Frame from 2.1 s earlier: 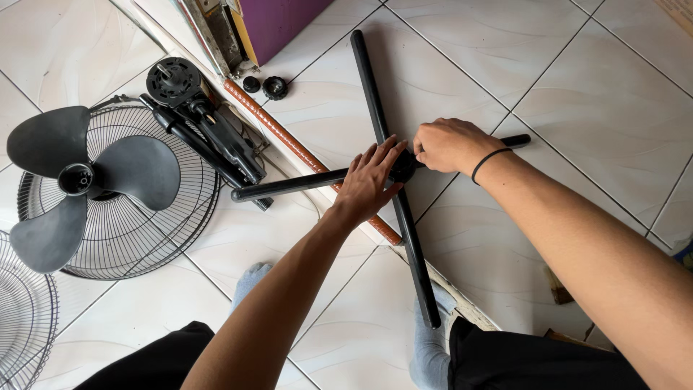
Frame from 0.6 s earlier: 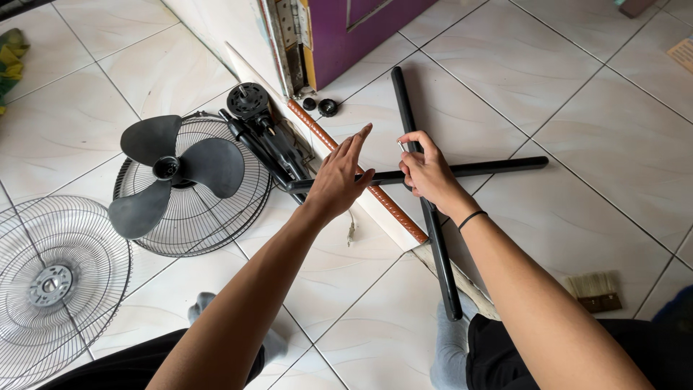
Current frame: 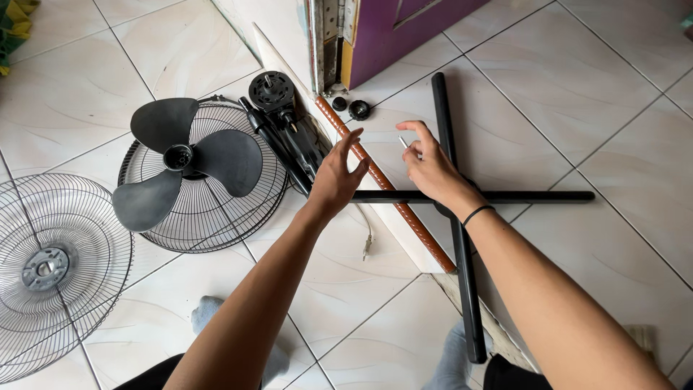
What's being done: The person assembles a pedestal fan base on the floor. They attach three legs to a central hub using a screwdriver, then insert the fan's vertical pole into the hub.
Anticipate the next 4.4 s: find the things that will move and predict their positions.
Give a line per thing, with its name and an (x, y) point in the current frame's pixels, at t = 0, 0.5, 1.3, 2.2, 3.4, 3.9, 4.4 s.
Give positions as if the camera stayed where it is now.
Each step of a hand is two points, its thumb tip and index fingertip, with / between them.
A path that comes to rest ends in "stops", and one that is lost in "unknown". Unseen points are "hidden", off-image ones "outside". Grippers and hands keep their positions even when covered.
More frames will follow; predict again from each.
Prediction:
black-handled screwdriver: (412, 151) (385, 87) (375, 83) (426, 134) (547, 138) (528, 142) (505, 150)
small metal screw: hidden hidden hidden (390, 120) (502, 99) (491, 109) (474, 120)
left hand: (371, 158)/(361, 128) (351, 135)/(349, 130) (348, 128)/(347, 126) (388, 125)/(387, 120) (487, 102)/(494, 99) (483, 120)/(480, 110) (465, 126)/(468, 117)
right hand: (409, 154)/(400, 131) (374, 110)/(379, 108) (366, 109)/(371, 109) (391, 118)/(395, 128) (530, 136)/(524, 115) (517, 138)/(506, 117) (494, 148)/(483, 124)

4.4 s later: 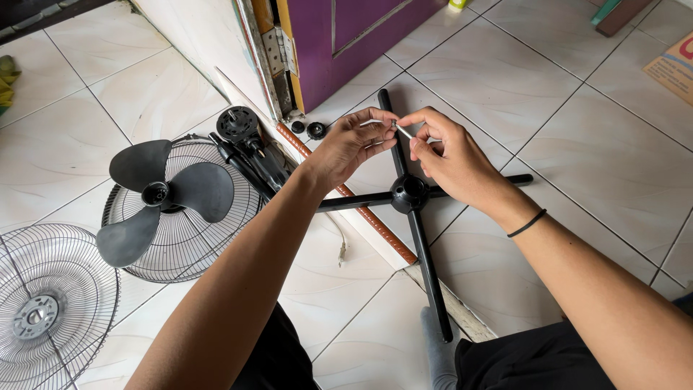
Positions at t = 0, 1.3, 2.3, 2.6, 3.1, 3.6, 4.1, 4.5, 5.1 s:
black cross-shaped fan base: (409, 194) (409, 194) (408, 200) (424, 202) (424, 201) (387, 195) (383, 196) stops
black-handled screwdriver: (421, 144) (447, 139) (483, 145) (483, 145) (490, 146) (479, 155) (468, 163) (463, 166) (458, 177)
small metal screw: (394, 124) (423, 120) (462, 127) (461, 128) (467, 130) (454, 140) (444, 148) (438, 155) (430, 165)
left hand: (390, 130)/(393, 122) (396, 185)/(393, 143) (389, 214)/(421, 181) (404, 222)/(435, 183) (417, 231)/(422, 176) (397, 220)/(376, 178) (396, 219)/(373, 184) (352, 220)/(375, 164) (354, 219)/(386, 175)
right hand: (410, 144)/(400, 126) (438, 134)/(423, 120) (479, 144)/(461, 130) (479, 145)/(461, 129) (487, 147)/(467, 131) (479, 160)/(455, 142) (469, 166)/(443, 150) (465, 171)/(441, 157) (451, 180)/(433, 166)

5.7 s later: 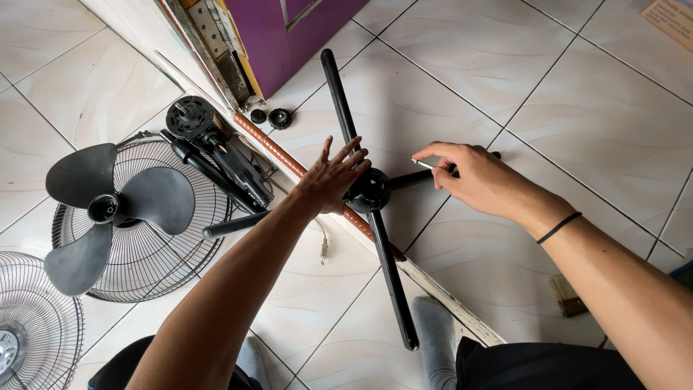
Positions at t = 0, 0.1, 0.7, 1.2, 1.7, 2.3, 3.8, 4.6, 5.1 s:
black cross-shaped fan base: (368, 190) (368, 187) (359, 152) (350, 142) (341, 138) (341, 137) (351, 130) (372, 156) (371, 156)
black-handled screwdriver: (445, 171) (446, 172) (434, 172) (406, 155) (387, 143) (380, 134) (460, 131) (452, 146) (452, 151)
small metal screw: (414, 160) (417, 162) (401, 160) (380, 145) (366, 138) (362, 132) (433, 57) (404, 91) (402, 96)
left hand: (341, 216)/(369, 162) (342, 214)/(369, 160) (328, 180)/(346, 111) (315, 169)/(336, 104) (318, 162)/(324, 103) (316, 167)/(322, 107) (330, 165)/(326, 97) (357, 191)/(357, 118) (356, 195)/(351, 126)
right hand: (443, 176)/(419, 160) (443, 176)/(419, 160) (438, 178)/(402, 155) (405, 160)/(378, 136) (396, 154)/(372, 129) (389, 142)/(366, 124) (448, 95)/(441, 60) (421, 116)/(407, 98) (420, 120)/(407, 100)

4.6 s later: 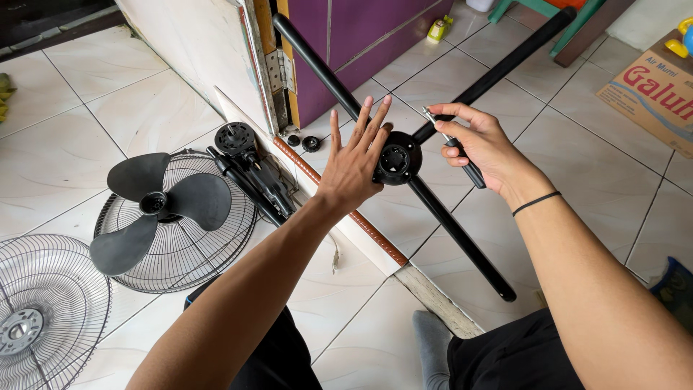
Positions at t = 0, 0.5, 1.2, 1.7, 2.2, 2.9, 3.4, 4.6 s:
black cross-shaped fan base: (395, 158) (394, 161) (389, 157) (382, 151) (381, 149) (381, 148) (380, 146) (373, 144)
black-handled screwdriver: (456, 148) (456, 152) (441, 154) (420, 151) (413, 142) (403, 137) (422, 133) (422, 136)
small metal screw: (424, 109) (423, 113) (418, 139) (403, 144) (398, 139) (398, 132) (399, 128) (394, 130)
left hand: (380, 188)/(388, 129) (378, 192)/(381, 138) (369, 180)/(381, 136) (365, 177)/(369, 136) (364, 180)/(368, 129) (363, 171)/(371, 130) (361, 172)/(369, 128) (358, 164)/(362, 121)
right hand: (435, 126)/(426, 115) (435, 129)/(426, 117) (436, 154)/(425, 146) (423, 154)/(409, 145) (415, 143)/(405, 134) (414, 134)/(407, 136) (428, 140)/(412, 127) (421, 148)/(416, 134)

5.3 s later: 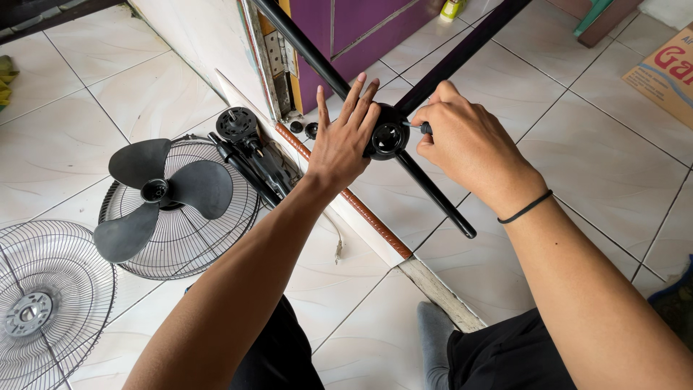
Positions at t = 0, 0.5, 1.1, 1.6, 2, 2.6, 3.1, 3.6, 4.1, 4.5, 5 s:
black cross-shaped fan base: (384, 132) (380, 132) (383, 133) (378, 134) (378, 130) (368, 123) (370, 129) (376, 128) (373, 125) (371, 127) (367, 129)
black-handled screwdriver: (423, 128) (419, 124) (419, 131) (421, 129) (417, 123) (414, 115) (424, 120) (428, 123) (425, 117) (420, 117) (410, 116)
left hand: (362, 151)/(375, 108) (356, 157)/(370, 108) (362, 156)/(371, 107) (357, 158)/(369, 107) (362, 154)/(369, 103) (346, 141)/(353, 104) (352, 146)/(357, 111) (353, 141)/(360, 104) (359, 146)/(360, 105) (354, 145)/(356, 106) (340, 140)/(355, 109)
right hand: (428, 141)/(420, 125) (419, 128)/(425, 117) (419, 139)/(416, 126) (418, 134)/(423, 129) (412, 126)/(415, 114) (410, 120)/(417, 111) (426, 127)/(434, 128) (421, 130)/(431, 120) (420, 122)/(431, 115) (411, 115)/(424, 114) (399, 124)/(407, 112)

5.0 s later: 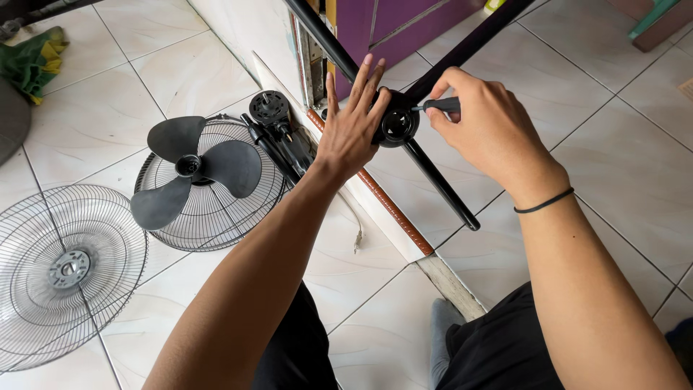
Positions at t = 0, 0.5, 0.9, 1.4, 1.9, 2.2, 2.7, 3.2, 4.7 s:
left hand: (366, 129)/(383, 97) (367, 132)/(380, 89) (368, 129)/(382, 92) (364, 133)/(380, 87) (366, 134)/(379, 90) (364, 136)/(379, 85) (374, 135)/(376, 86) (357, 136)/(376, 90) (361, 142)/(371, 88)
right hand: (428, 112)/(438, 101) (437, 125)/(434, 111) (438, 117)/(445, 118) (440, 127)/(452, 112) (437, 113)/(444, 105) (438, 109)/(446, 99) (430, 122)/(441, 102) (431, 111)/(445, 117) (431, 108)/(448, 114)

